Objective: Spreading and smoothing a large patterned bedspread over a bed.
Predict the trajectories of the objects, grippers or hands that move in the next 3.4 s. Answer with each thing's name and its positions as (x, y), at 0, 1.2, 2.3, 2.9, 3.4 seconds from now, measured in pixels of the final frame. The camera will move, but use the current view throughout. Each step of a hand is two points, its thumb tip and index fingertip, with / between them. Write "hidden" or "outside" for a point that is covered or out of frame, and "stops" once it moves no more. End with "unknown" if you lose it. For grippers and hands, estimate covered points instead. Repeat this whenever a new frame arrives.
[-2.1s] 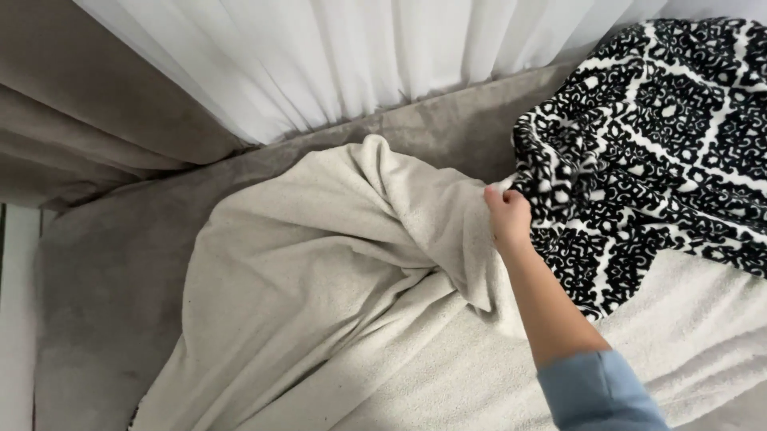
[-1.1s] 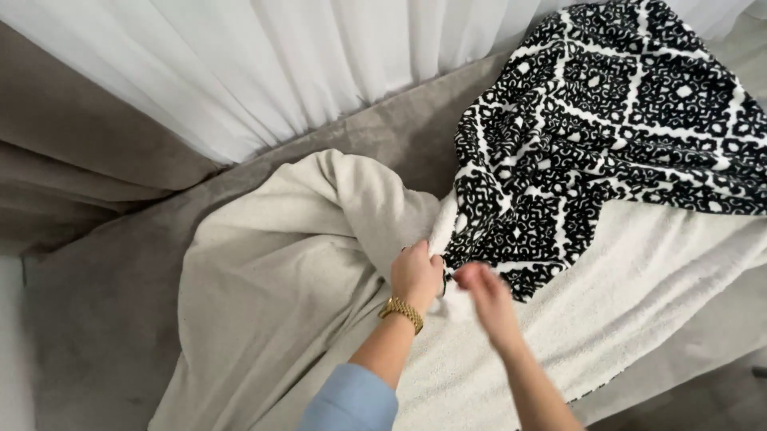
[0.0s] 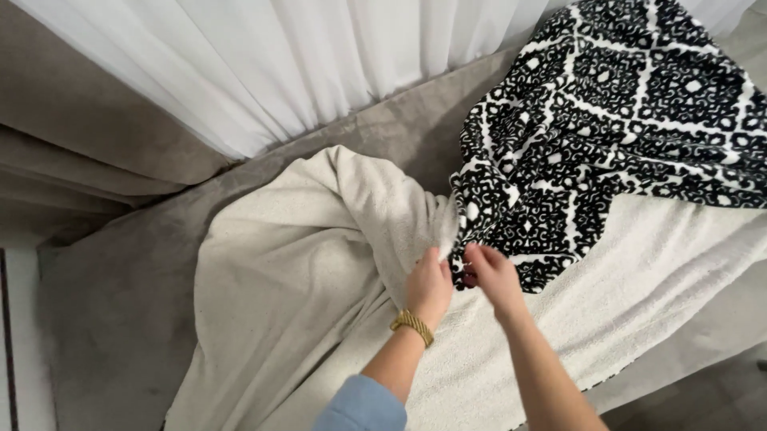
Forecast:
black-and-white patterned bedspread with cream underside: (461, 239) (456, 253) (459, 260) (466, 290) (473, 317)
left hand: (448, 265)/(444, 260) (460, 288)/(458, 271) (414, 286)/(441, 270) (376, 308)/(378, 303) (387, 381)/(378, 359)
right hand: (463, 247)/(467, 252) (462, 247)/(469, 249) (448, 309)/(436, 292) (440, 347)/(431, 325) (441, 413)/(433, 389)

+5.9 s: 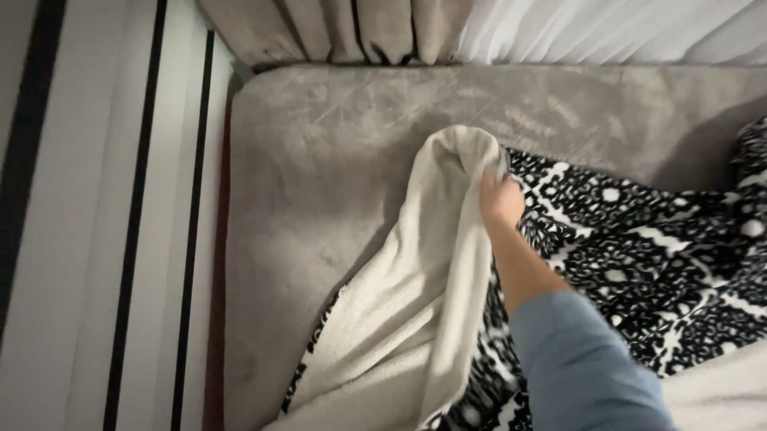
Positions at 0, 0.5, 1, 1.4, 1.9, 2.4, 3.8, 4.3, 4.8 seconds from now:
black-and-white patterned bedspread with cream underside: (587, 275) (554, 126) (526, 216) (507, 241) (498, 246) (526, 260) outside outside outside
right hand: (490, 174)/(497, 187) outside (335, 208)/(339, 182) outside/(346, 376) (413, 360)/(420, 350) (443, 364)/(439, 362) (586, 409)/(570, 365) outside/(663, 374) (564, 378)/(581, 343)

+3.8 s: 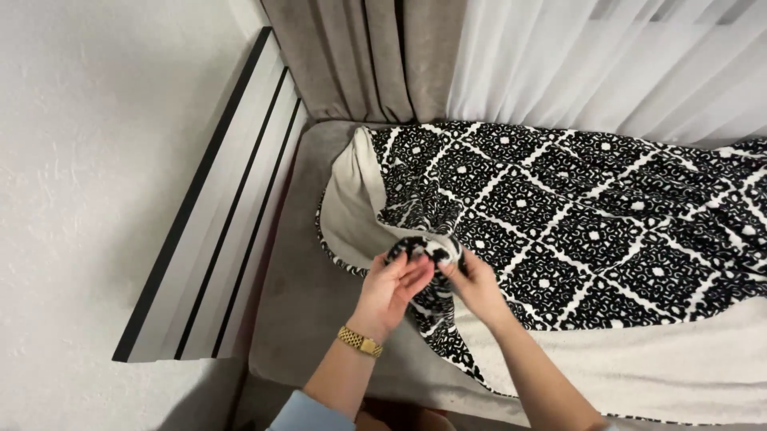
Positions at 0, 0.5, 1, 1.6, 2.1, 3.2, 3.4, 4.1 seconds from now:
black-and-white patterned bedspread with cream underside: (563, 245) (577, 246) (626, 248) (629, 234) (648, 228) (690, 258) (694, 253) (717, 238)
left hand: (406, 249)/(400, 252) (447, 256)/(443, 222) (430, 161)/(414, 133) (320, 98)/(299, 79) (222, 113)/(223, 123) (548, 290)/(545, 277) (555, 276)/(552, 263) (521, 219)/(516, 203)
right hand: (438, 266)/(440, 253) (445, 254)/(454, 227) (452, 281)/(469, 268) (549, 292)/(552, 286) (652, 260)/(666, 251) (554, 289)/(570, 285) (566, 294)/(582, 288) (685, 353)/(685, 338)

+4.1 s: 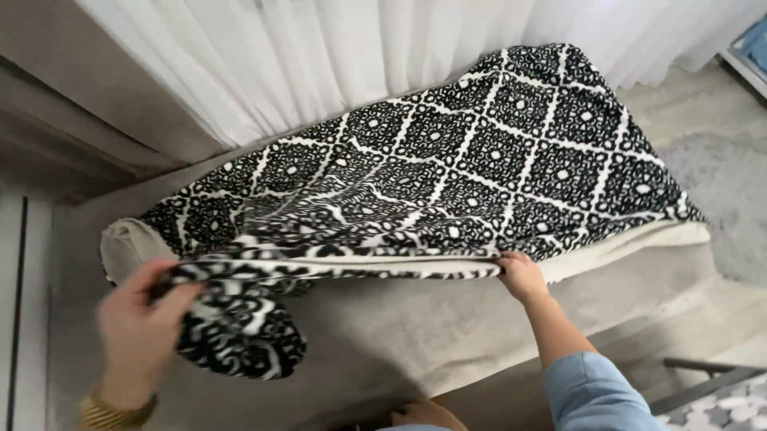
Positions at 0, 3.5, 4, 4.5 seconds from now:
black-and-white patterned bedspread with cream underside: (443, 186) hidden (368, 224) (355, 231)

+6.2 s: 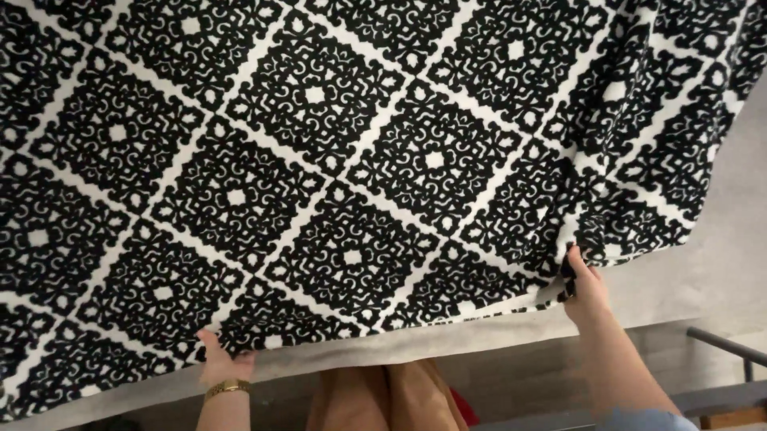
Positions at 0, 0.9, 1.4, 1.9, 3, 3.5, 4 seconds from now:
black-and-white patterned bedspread with cream underside: (360, 150) (361, 165) (328, 119) (262, 95) (136, 135) (92, 125) (34, 105)
right hand: (573, 247)/(574, 253) (636, 303)/(639, 314) (585, 253)/(598, 251) (338, 176)/(346, 177) outside/(32, 90) outside outside

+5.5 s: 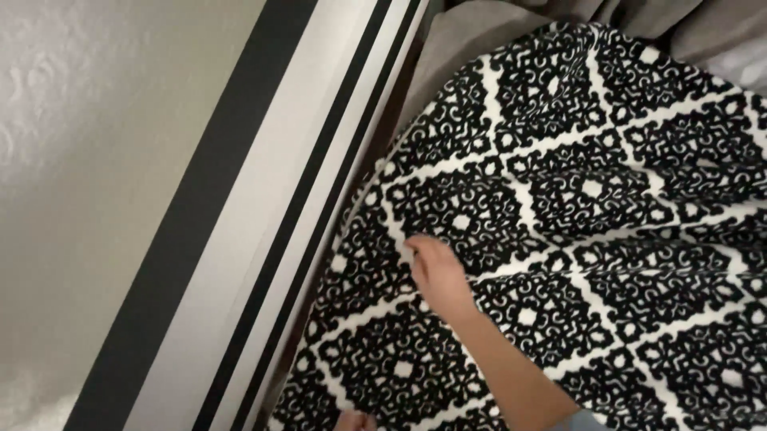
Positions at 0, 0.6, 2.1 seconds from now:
black-and-white patterned bedspread with cream underside: (575, 263) (575, 211) (615, 249)
left hand: (377, 393)/(368, 408) (398, 289)/(357, 267) (381, 298)/(332, 281)
right hand: (419, 260)/(406, 244) (492, 107)/(461, 58) (555, 215)/(558, 247)

